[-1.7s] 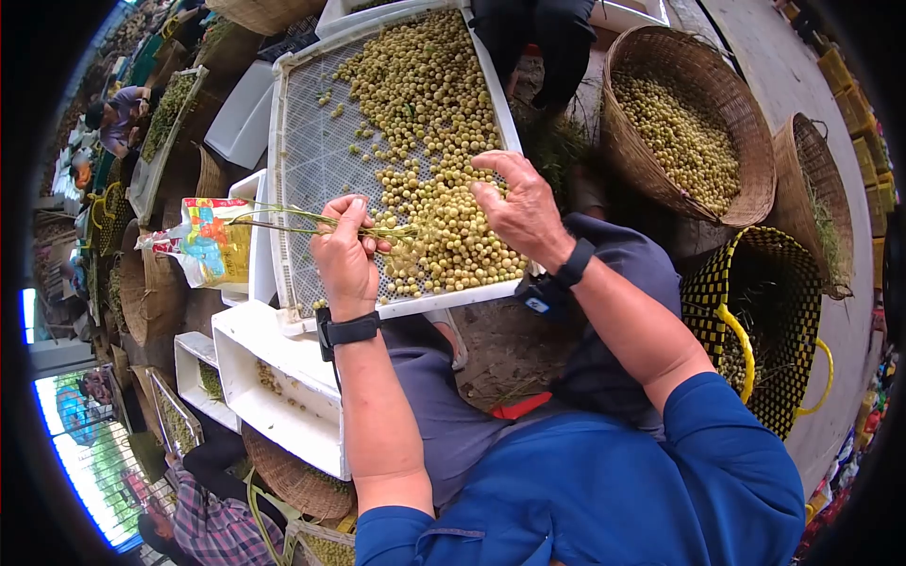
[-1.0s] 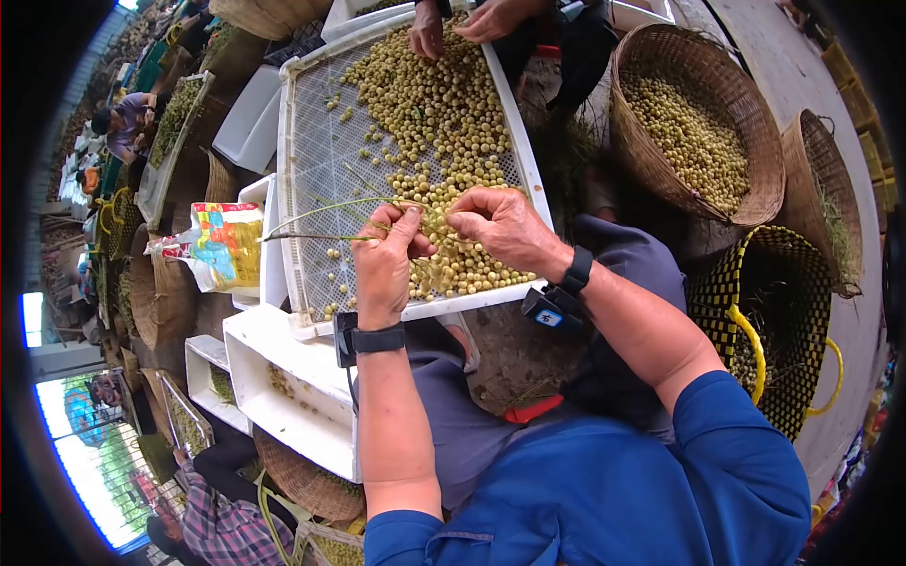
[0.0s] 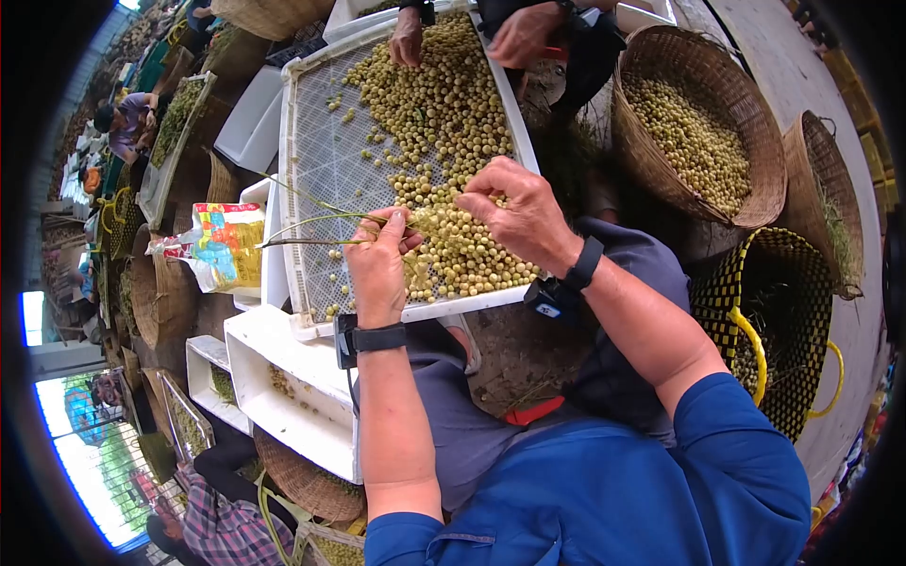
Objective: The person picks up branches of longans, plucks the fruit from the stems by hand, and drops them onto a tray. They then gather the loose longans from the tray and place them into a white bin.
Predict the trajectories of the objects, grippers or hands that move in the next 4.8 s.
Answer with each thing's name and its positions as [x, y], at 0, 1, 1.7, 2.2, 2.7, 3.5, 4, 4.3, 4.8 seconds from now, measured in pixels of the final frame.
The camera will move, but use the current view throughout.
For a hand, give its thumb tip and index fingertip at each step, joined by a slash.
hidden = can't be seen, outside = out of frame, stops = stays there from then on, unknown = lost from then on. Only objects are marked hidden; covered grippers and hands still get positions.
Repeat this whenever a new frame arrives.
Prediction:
bunch of thin green longan stems: [361, 224] [367, 227] [367, 212] [376, 203] [363, 220] [386, 227] [387, 227] [372, 218] [370, 222]
left hand: [396, 212]/[401, 211] [399, 220]/[410, 216] [400, 204]/[404, 202] [411, 192]/[416, 192] [411, 210]/[417, 204] [441, 220]/[448, 218] [427, 216]/[433, 219] [408, 213]/[416, 219] [412, 210]/[422, 218]
right hand: [468, 204]/[472, 193] [448, 228]/[443, 219] [467, 207]/[466, 213] [333, 366]/[308, 357] [456, 177]/[447, 180] [458, 235]/[461, 232] [450, 235]/[456, 234] [457, 231]/[463, 234] [453, 214]/[455, 226]

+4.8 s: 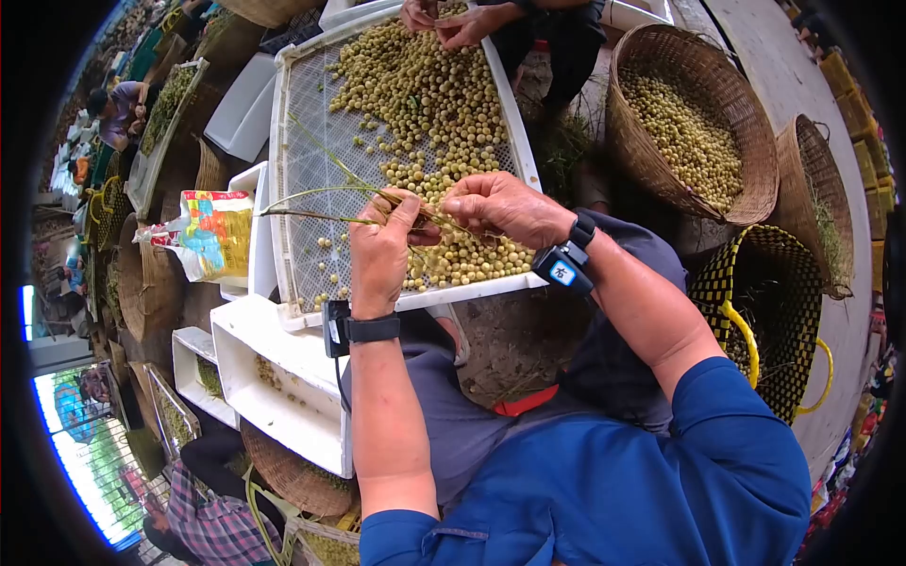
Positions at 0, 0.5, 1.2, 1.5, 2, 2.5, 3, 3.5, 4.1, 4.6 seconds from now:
bunch of thin green longan stems: [365, 205] [336, 218] [343, 215] [342, 214] [345, 215] [343, 218] [305, 236] [304, 234] [342, 233] [340, 220]
left hand: [409, 194]/[419, 202] [367, 195]/[377, 199] [385, 194]/[391, 197] [388, 194]/[394, 197] [365, 197]/[374, 199] [378, 194]/[387, 197] [314, 204]/[323, 203] [314, 204]/[323, 200] [340, 206]/[354, 199] [346, 197]/[372, 193]
right hand: [450, 199]/[451, 212] [467, 184]/[462, 195] [431, 209]/[422, 216] [435, 206]/[430, 212] [446, 239]/[424, 199] [432, 246]/[442, 263] [452, 223]/[431, 244] [471, 183]/[427, 206] [435, 243]/[425, 211] [438, 223]/[429, 214]

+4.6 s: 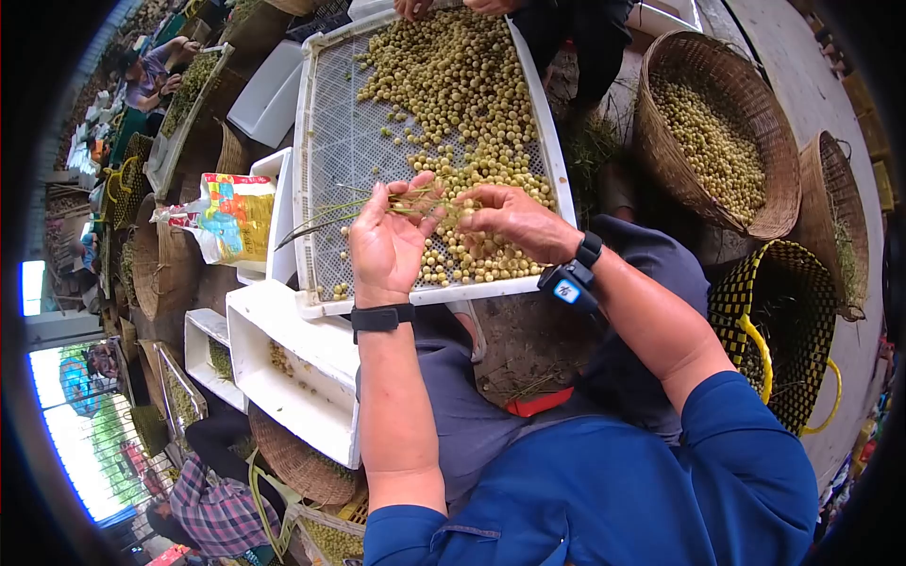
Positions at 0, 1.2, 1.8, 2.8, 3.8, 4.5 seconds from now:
bunch of thin green longan stems: [368, 209] [426, 208] [368, 258] [425, 238] [380, 180] [384, 195]
left hand: [376, 187]/[402, 184] [461, 199]/[472, 178] [376, 224]/[408, 219] [492, 248]/[487, 260] [419, 179]/[427, 188] [431, 195]/[434, 200]
right hand: [468, 219]/[459, 208] [475, 221]/[475, 211] [549, 293]/[552, 269] [528, 283]/[519, 275] [467, 194]/[453, 195] [466, 213]/[471, 226]

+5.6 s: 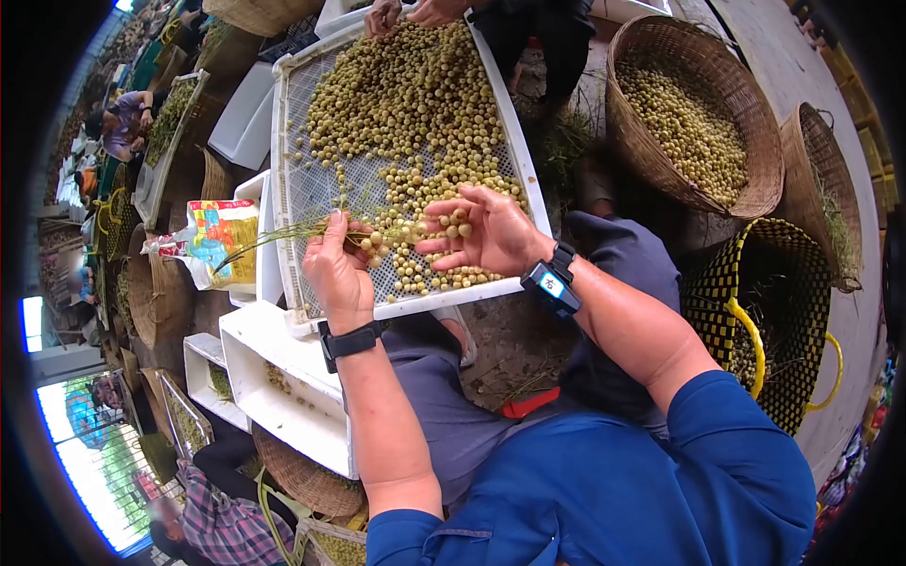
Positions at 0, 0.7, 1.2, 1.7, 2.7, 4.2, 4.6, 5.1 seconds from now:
bunch of thin green longan stems: [314, 231] [332, 221] [338, 213] [326, 215] [326, 214] [325, 225] [335, 222] [320, 228]
left hand: [333, 213]/[342, 214] [371, 203]/[379, 204] [384, 193]/[394, 199] [368, 197]/[377, 201] [372, 196]/[383, 202] [348, 205]/[360, 206] [361, 202]/[369, 203] [333, 208]/[348, 207]
right hand: [458, 186]/[432, 214] [425, 219]/[438, 238] [439, 234]/[452, 247] [432, 246]/[424, 257] [451, 195]/[439, 214] [441, 213]/[443, 226] [455, 201]/[468, 215] [448, 213]/[439, 227]

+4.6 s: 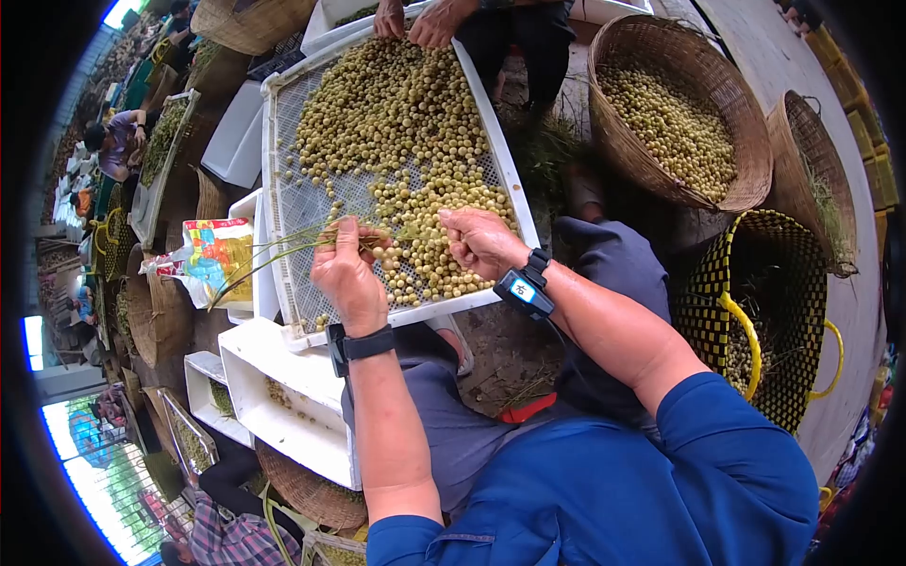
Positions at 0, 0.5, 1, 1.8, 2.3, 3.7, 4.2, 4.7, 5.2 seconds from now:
bunch of thin green longan stems: [323, 238] [309, 245] [338, 239] [337, 238] [338, 247] [334, 245] [341, 238] [545, 95] hidden
left hand: [347, 218]/[355, 219] [321, 225]/[335, 223] [341, 221]/[357, 220] [373, 217]/[382, 215] [361, 221]/[379, 212] [361, 220]/[374, 212] [379, 217]/[390, 210] [359, 210]/[368, 203] [380, 201]/[390, 196]
right hand: [439, 212]/[452, 226] [432, 225]/[425, 239] [432, 213]/[428, 229] [416, 243]/[415, 228] [431, 213]/[428, 220] [432, 227]/[431, 231] [437, 234]/[437, 190] [581, 159]/[583, 155] [508, 246]/[511, 248]

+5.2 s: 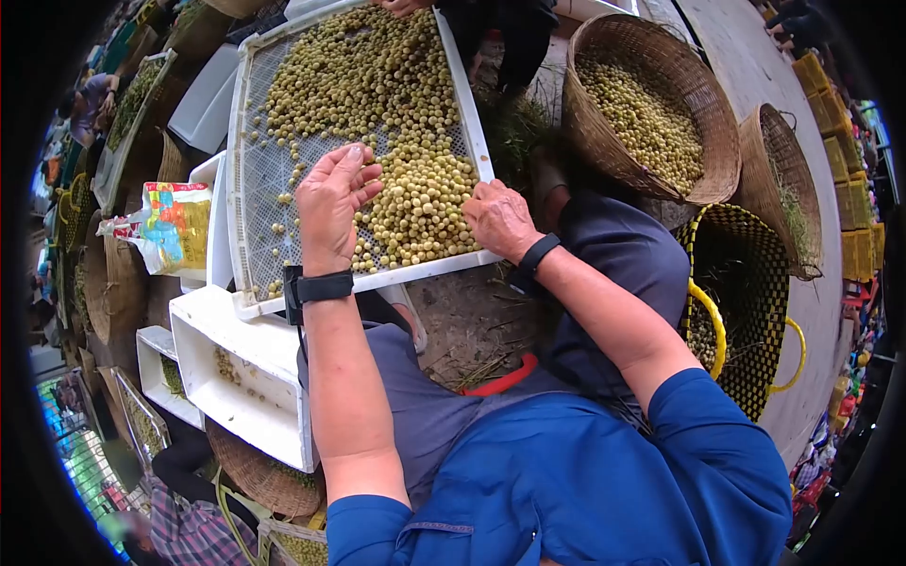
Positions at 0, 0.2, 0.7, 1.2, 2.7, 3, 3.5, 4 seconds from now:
small handful of loose longans: hidden hidden hidden hidden [251, 209] [228, 227] [318, 199] [243, 219]
left hand: [350, 150]/[360, 147] [344, 148]/[354, 144] [330, 146]/[341, 141] [226, 186]/[240, 173] [221, 200]/[235, 183] [199, 223]/[209, 206] [279, 178]/[305, 170] [214, 216]/[229, 196]
right hand: [473, 213]/[476, 216] [463, 212]/[466, 215] [478, 199]/[477, 197] [472, 212]/[473, 210] [381, 205]/[386, 208] [383, 214]/[387, 215] [327, 162]/[328, 151] [376, 158]/[376, 158]

